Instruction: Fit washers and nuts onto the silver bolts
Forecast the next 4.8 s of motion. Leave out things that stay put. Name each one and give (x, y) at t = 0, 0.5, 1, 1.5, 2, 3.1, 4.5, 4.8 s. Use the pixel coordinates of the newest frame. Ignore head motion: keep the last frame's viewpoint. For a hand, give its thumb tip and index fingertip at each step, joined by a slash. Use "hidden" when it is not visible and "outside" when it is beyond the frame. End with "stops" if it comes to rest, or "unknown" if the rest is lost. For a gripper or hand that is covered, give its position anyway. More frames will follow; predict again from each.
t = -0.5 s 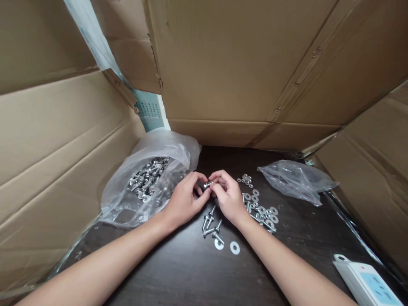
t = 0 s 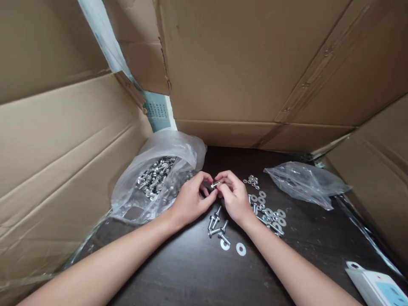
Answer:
right hand: (217, 183)/(216, 181) (216, 186)/(215, 185) (222, 179)/(220, 194) (220, 180)/(218, 189) (222, 186)/(216, 184) (220, 183)/(218, 189) (224, 184)/(216, 183) (223, 184)/(217, 187)

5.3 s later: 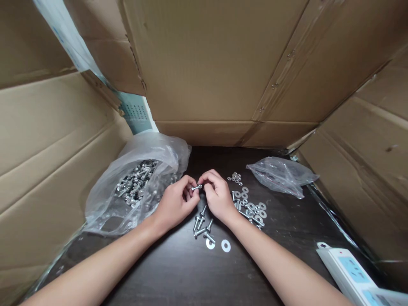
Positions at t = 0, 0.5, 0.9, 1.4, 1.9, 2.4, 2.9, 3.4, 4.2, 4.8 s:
right hand: (207, 185)/(200, 188) (207, 185)/(200, 190) (205, 185)/(201, 190) (203, 184)/(200, 190) (202, 184)/(201, 192) (200, 181)/(202, 195) (202, 184)/(201, 192) stops

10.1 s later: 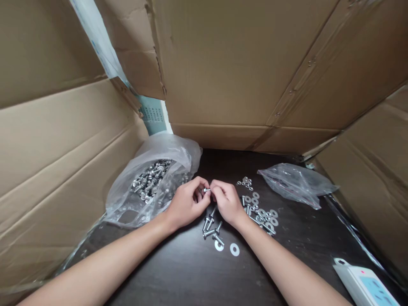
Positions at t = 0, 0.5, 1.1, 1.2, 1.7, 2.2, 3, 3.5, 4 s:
right hand: (211, 185)/(215, 197) (211, 180)/(214, 195) (211, 182)/(210, 192) (210, 182)/(210, 192) (210, 182)/(208, 190) (209, 182)/(208, 191) (209, 181)/(213, 196) (210, 185)/(207, 188) (215, 189)/(208, 188)

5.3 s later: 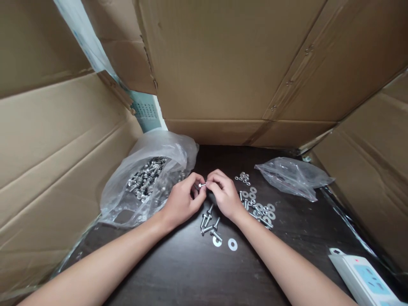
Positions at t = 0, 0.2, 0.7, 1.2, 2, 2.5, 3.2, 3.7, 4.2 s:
silver bolt with nut: (203, 184) (203, 184) (202, 183) (203, 185) (205, 183) (206, 181) (213, 177) (208, 177) (217, 174)
left hand: (203, 187)/(204, 185) (204, 188)/(205, 186) (203, 187)/(205, 185) (203, 186)/(204, 185) (205, 188)/(206, 182) (206, 188)/(206, 182) (205, 187)/(204, 183) (203, 183)/(206, 182) (207, 189)/(216, 177)
right hand: (206, 180)/(208, 189) (206, 177)/(208, 191) (205, 178)/(206, 189) (207, 180)/(207, 188) (208, 178)/(210, 189) (210, 178)/(211, 188) (216, 173)/(213, 181) (214, 175)/(212, 184) (217, 172)/(216, 182)

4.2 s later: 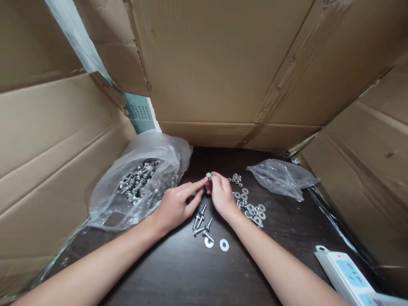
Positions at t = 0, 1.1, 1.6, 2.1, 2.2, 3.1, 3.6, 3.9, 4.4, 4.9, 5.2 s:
silver bolt with nut: (209, 176) (209, 175) (207, 174) (197, 185) stops
left hand: (200, 191)/(209, 179) (198, 192)/(206, 176) (197, 192)/(202, 181) (198, 191)/(202, 180) (198, 190)/(202, 182) (198, 189)/(200, 184) (195, 188)/(198, 184) (195, 189)/(196, 186) stops
right hand: (210, 174)/(209, 184) (211, 173)/(211, 185) (210, 172)/(208, 185) (200, 178)/(204, 193) (200, 178)/(205, 193) (200, 178)/(205, 193) (199, 180)/(199, 188) (201, 187)/(199, 185) (200, 180)/(199, 187) (202, 186)/(199, 187) (203, 186)/(197, 184)

